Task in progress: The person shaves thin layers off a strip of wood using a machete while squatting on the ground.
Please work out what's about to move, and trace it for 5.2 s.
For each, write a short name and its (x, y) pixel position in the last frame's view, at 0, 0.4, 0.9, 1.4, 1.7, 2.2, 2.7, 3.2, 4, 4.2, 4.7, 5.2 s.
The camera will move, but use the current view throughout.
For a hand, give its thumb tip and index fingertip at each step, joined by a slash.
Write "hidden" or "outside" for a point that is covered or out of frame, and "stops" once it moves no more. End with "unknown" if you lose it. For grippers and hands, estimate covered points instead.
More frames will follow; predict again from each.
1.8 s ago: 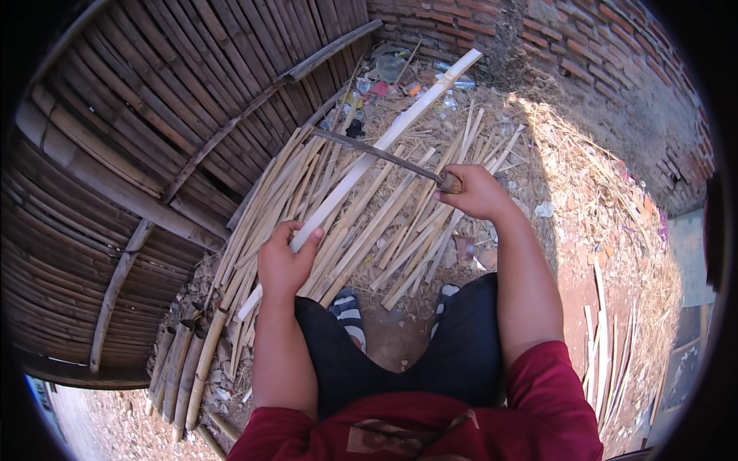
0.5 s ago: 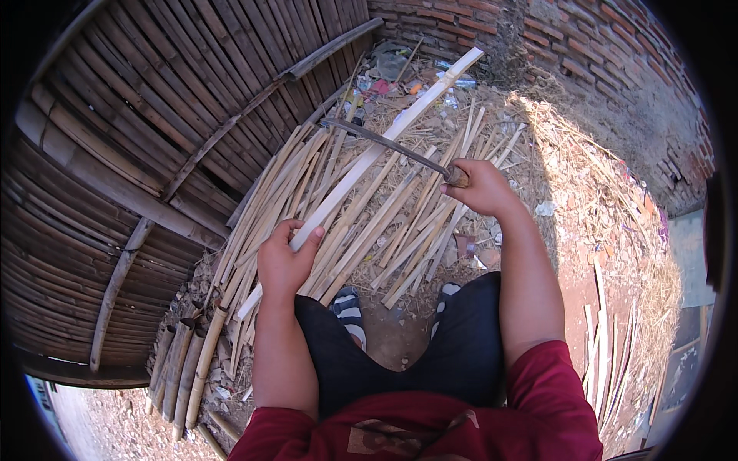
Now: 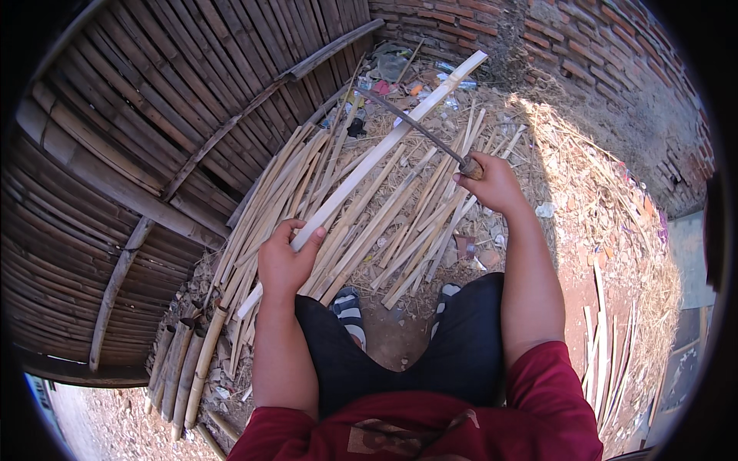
machete with wooden handle: (420, 129) (394, 150) (379, 169) (392, 148) (404, 139) (378, 171) (376, 167) (418, 129) (370, 176) (411, 136) (376, 166) (357, 164)
right hand: (454, 181)/(463, 163) (443, 191)/(450, 170) (435, 201)/(439, 177) (441, 193)/(448, 171) (446, 186)/(454, 167) (436, 200)/(440, 179) (435, 198)/(441, 178) (450, 179)/(460, 164) (430, 201)/(436, 178) (446, 183)/(455, 162) (436, 193)/(441, 171) (418, 192)/(425, 173)

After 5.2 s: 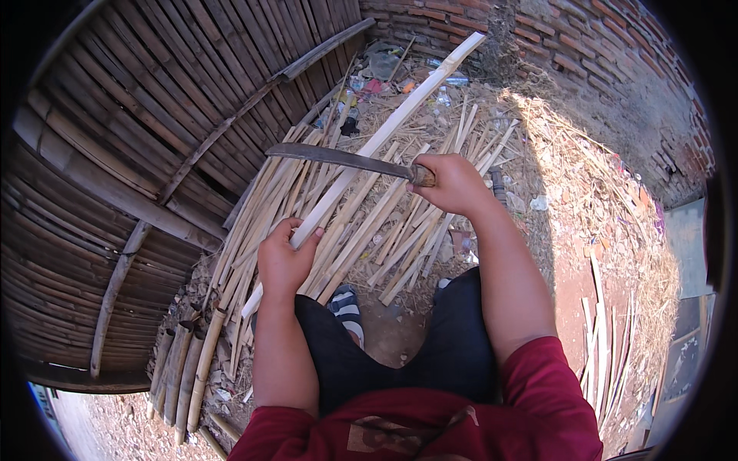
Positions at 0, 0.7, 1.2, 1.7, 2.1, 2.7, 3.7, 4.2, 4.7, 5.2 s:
machete with wooden handle: (351, 160) (301, 173) (343, 173) (362, 184) (423, 101) (417, 97) (356, 176) (358, 174) (421, 110) (439, 101)
long pale wood strip: (357, 163) (333, 163) (352, 176) (384, 172) (381, 159) (360, 157) (361, 167) stops
left hand: (319, 231)/(300, 224) (302, 233)/(284, 228) (312, 240)/(295, 234) (335, 237)/(317, 232) (327, 233)/(312, 229) (314, 233)/(301, 231) (318, 234)/(302, 233) stops
right hand: (411, 187)/(418, 168) (377, 178)/(377, 163) (416, 183)/(421, 171) (435, 192)/(439, 176) (462, 160)/(472, 150) (446, 155)/(457, 147) (426, 190)/(428, 175) (426, 190)/(429, 176) (452, 164)/(461, 152) (461, 157)/(471, 149)

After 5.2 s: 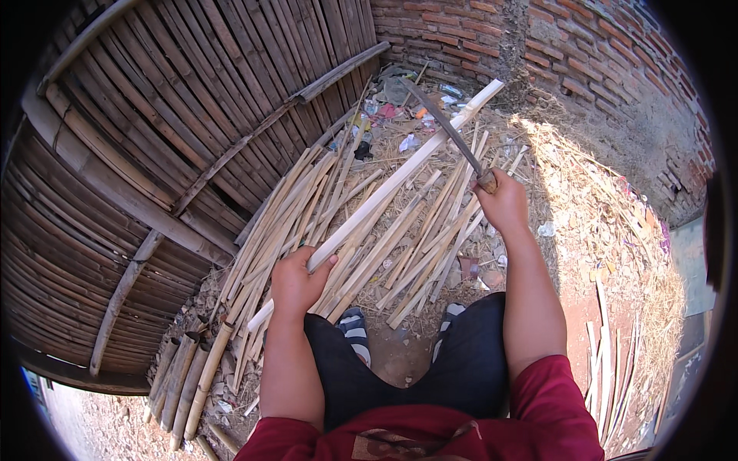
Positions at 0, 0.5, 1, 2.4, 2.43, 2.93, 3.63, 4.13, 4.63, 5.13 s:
machete with wooden handle: (451, 131) (372, 200) (373, 205) (372, 204) (365, 217) (417, 154) (401, 164) (450, 128) (385, 189) (374, 199)
right hand: (470, 187)/(480, 180) (440, 216)/(447, 205) (437, 223)/(442, 210) (438, 221)/(439, 204) (436, 223)/(436, 207) (454, 202)/(462, 188) (449, 205)/(455, 191) (468, 188)/(479, 181) (446, 211)/(451, 200) (440, 217)/(441, 201)

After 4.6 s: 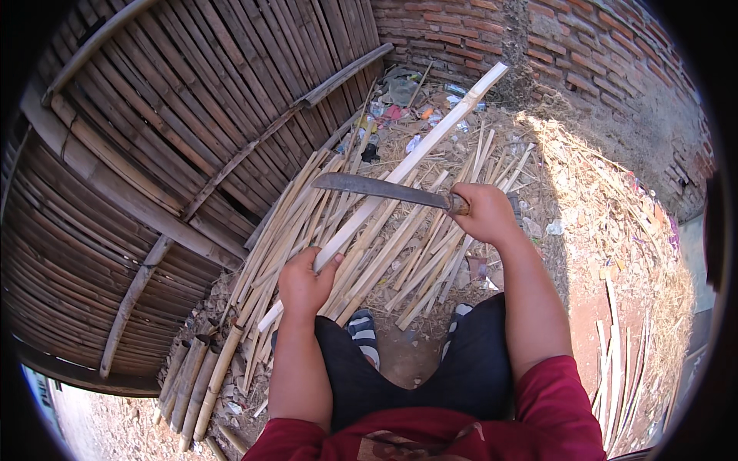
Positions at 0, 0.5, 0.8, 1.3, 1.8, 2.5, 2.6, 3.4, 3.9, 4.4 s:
machete with wooden handle: (391, 190) (381, 201) (421, 151) (371, 214) (434, 147) (438, 143) (406, 167) (385, 193) (440, 142) (400, 178)
right hand: (453, 211)/(458, 200) (447, 218)/(448, 202) (464, 199)/(472, 188) (441, 223)/(442, 212) (465, 197)/(474, 185) (472, 195)/(480, 182) (458, 208)/(463, 194) (443, 221)/(443, 203) (468, 194)/(477, 181) (452, 212)/(459, 196)

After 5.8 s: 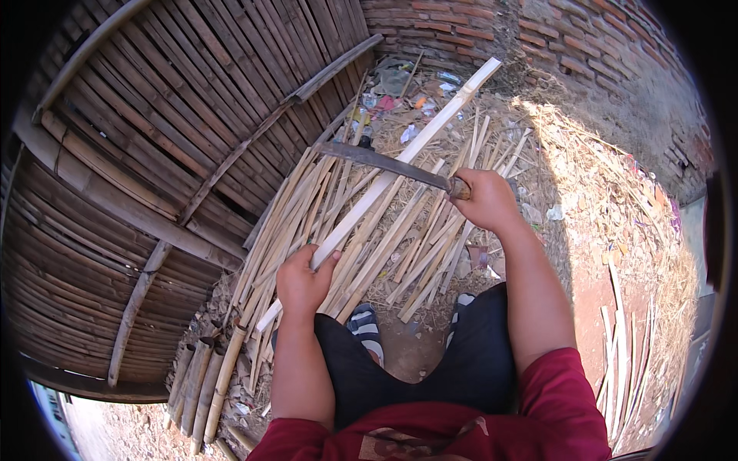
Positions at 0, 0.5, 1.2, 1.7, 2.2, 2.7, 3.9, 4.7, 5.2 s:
machete with wooden handle: (394, 166) (384, 174) (384, 185) (432, 134) (412, 150) (368, 201) (446, 125) (425, 134) (419, 145)
right hand: (456, 197)/(460, 182) (450, 200)/(453, 188) (443, 210)/(450, 195) (462, 185)/(471, 173) (456, 191)/(465, 179) (435, 216)/(440, 203) (474, 176)/(484, 165) (461, 186)/(470, 173) (455, 193)/(465, 182)

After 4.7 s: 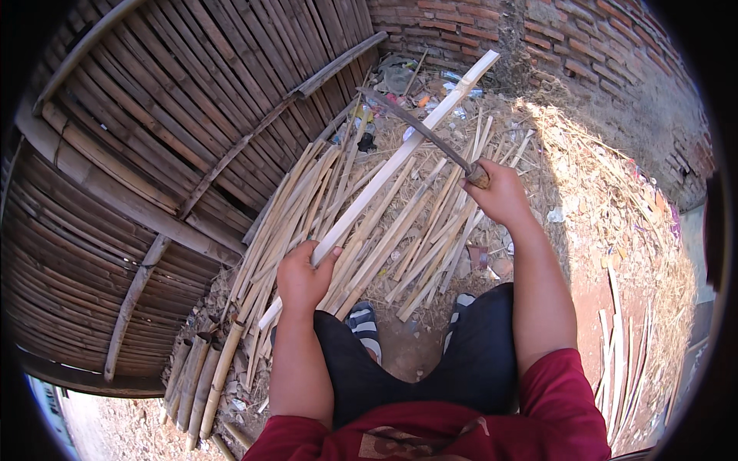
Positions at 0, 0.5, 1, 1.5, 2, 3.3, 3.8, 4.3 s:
machete with wooden handle: (427, 133) (420, 144) (372, 199) (412, 141) (428, 137) (396, 165) (373, 194) (426, 139)
right hand: (461, 186)/(471, 172) (455, 192)/(465, 181) (438, 214)/(441, 197) (455, 189)/(461, 174) (461, 186)/(470, 171) (449, 199)/(456, 179) (438, 215)/(439, 196) (460, 188)/(470, 174)

